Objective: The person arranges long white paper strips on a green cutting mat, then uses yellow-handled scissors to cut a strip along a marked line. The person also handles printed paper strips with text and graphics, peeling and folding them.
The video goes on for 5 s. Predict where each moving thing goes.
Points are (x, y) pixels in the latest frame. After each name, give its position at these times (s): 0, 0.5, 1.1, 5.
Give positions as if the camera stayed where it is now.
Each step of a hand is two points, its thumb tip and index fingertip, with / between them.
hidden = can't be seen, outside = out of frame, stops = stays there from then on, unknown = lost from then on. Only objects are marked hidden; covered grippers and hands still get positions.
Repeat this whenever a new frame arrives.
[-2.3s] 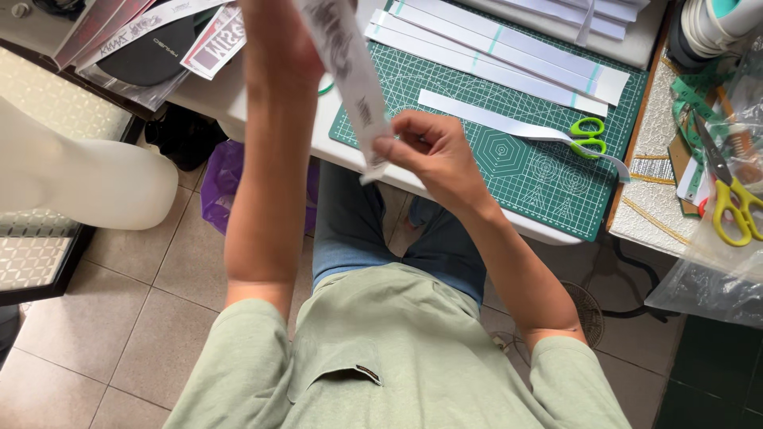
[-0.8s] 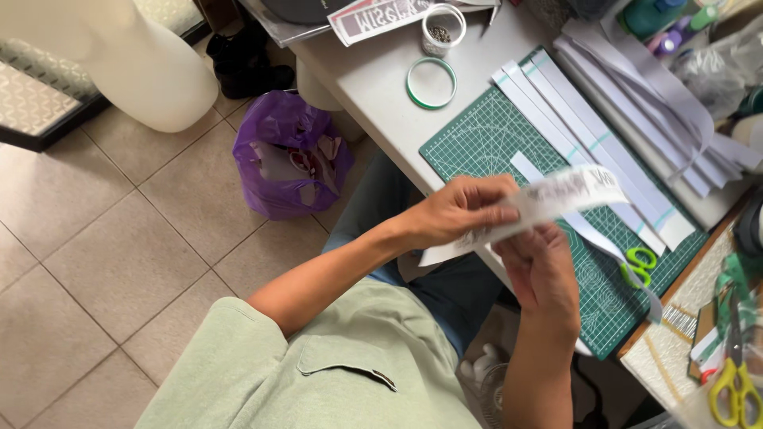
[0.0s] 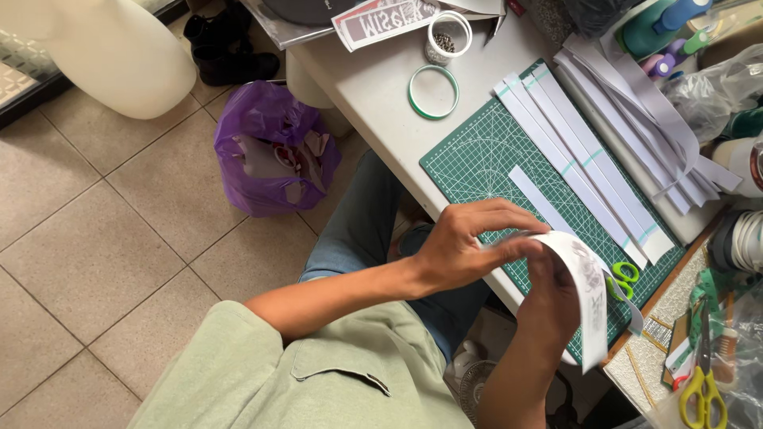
white paper strip with black print: (575, 256) (521, 186) (510, 188) outside
left hand: (534, 256)/(543, 232) (499, 218)/(504, 220) (491, 210)/(500, 226) unknown
right hand: (533, 246)/(542, 238) (502, 231)/(510, 228) (501, 241)/(508, 238) (534, 260)/(534, 251)

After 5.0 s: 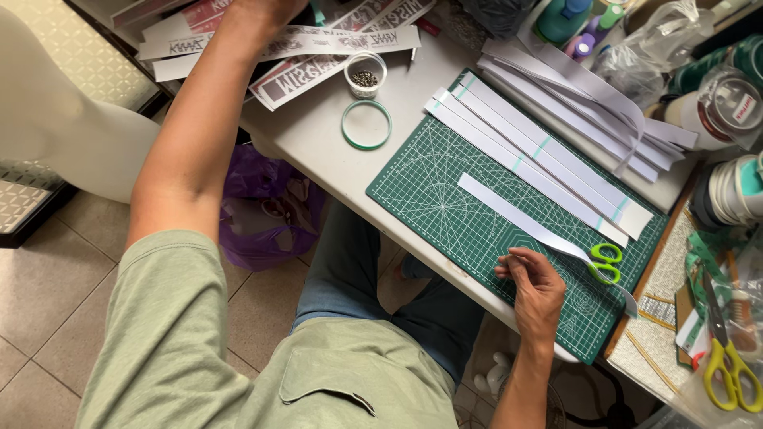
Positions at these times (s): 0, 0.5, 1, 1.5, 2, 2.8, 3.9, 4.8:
red printed paper strip with white end: (200, 19) (288, 90) (371, 156) (449, 219) (451, 210) stops
right hand: (512, 259)/(510, 250) (505, 260)/(502, 252) (535, 274)/(539, 269) (530, 363)/(535, 356) (432, 350)/(436, 337) (394, 410)/(398, 394) (410, 356)/(413, 346) (372, 300)/(365, 279)

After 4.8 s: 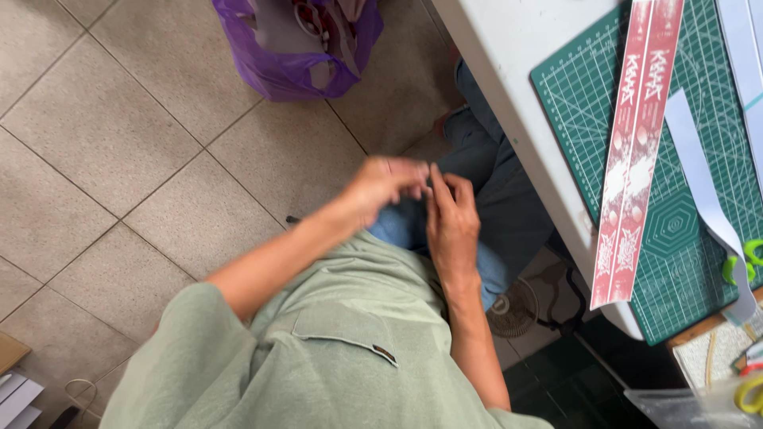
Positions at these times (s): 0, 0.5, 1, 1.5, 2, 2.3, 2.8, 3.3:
left hand: (418, 165)/(422, 171) (335, 7)/outside outside (393, 131)/(398, 137) (481, 249)/(506, 228) (471, 238)/(495, 220) (473, 237)/(495, 218) (486, 258)/(497, 233)
right hand: (430, 196)/(433, 170) (419, 229)/(425, 207) (418, 220)/(425, 202) (414, 223)/(417, 206) (457, 227)/(464, 223) (463, 226)/(470, 221) (467, 224)/(473, 220) (459, 231)/(463, 227)

